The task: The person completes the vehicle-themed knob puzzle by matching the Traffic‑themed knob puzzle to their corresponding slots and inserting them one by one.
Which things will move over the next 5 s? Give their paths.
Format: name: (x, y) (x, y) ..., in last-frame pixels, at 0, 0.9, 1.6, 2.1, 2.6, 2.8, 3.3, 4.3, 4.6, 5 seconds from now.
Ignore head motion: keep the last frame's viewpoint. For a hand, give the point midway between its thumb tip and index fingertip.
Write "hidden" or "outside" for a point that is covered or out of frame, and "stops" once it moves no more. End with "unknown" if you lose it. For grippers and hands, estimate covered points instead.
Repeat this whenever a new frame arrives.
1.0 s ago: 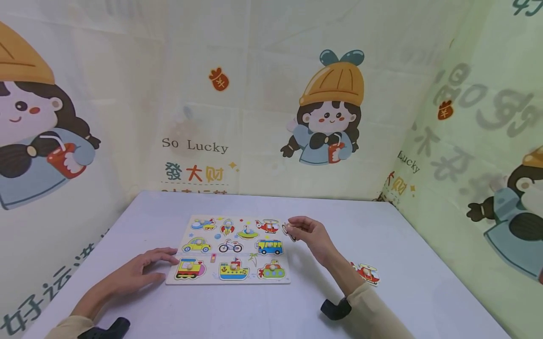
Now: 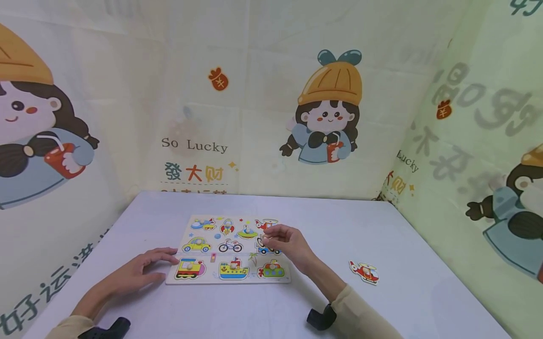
bicycle puzzle piece: (265, 244) (247, 244) (236, 245) (230, 245) stops
right hand: (263, 240) (243, 241) (230, 243) (225, 244) (224, 244) (223, 245) (224, 242) (233, 239) (239, 240) (248, 240)

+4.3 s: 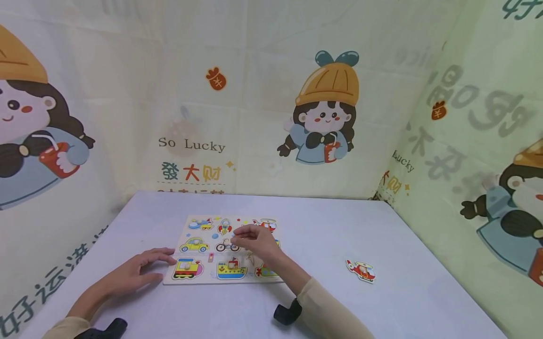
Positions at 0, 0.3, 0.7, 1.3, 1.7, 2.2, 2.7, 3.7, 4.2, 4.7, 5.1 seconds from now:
right hand: (231, 239) (236, 240) (245, 240) (257, 243) (266, 242) (278, 243) (293, 244) (321, 255) (335, 260) (348, 263) (356, 267)

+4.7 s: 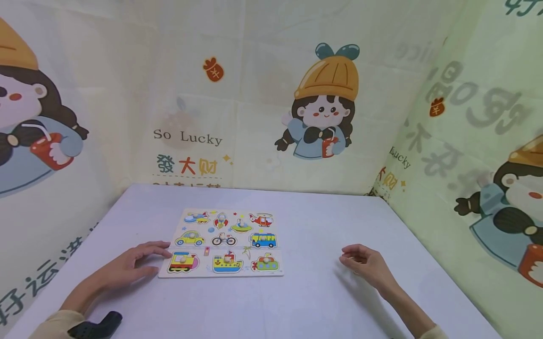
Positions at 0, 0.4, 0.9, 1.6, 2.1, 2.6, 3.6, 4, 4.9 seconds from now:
red helicopter puzzle piece: (357, 266) (357, 266) (354, 265) (353, 264) (353, 258) (346, 252) (317, 238) (302, 234) (281, 224)
right hand: (343, 259) (352, 262) (356, 264) (356, 264) (356, 257) (350, 250) (320, 237) (303, 231) (283, 221)

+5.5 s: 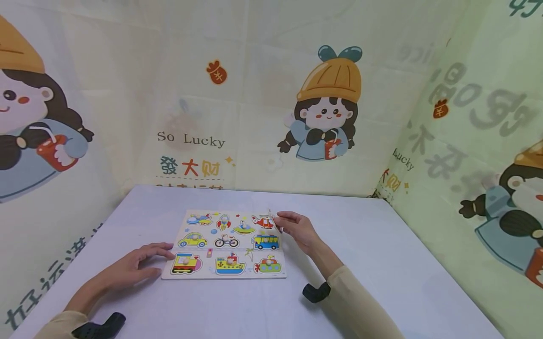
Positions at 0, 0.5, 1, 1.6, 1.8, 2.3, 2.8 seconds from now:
red helicopter puzzle piece: (274, 221) (265, 221) stops
right hand: (276, 218) (270, 217) (265, 217) (263, 218) stops

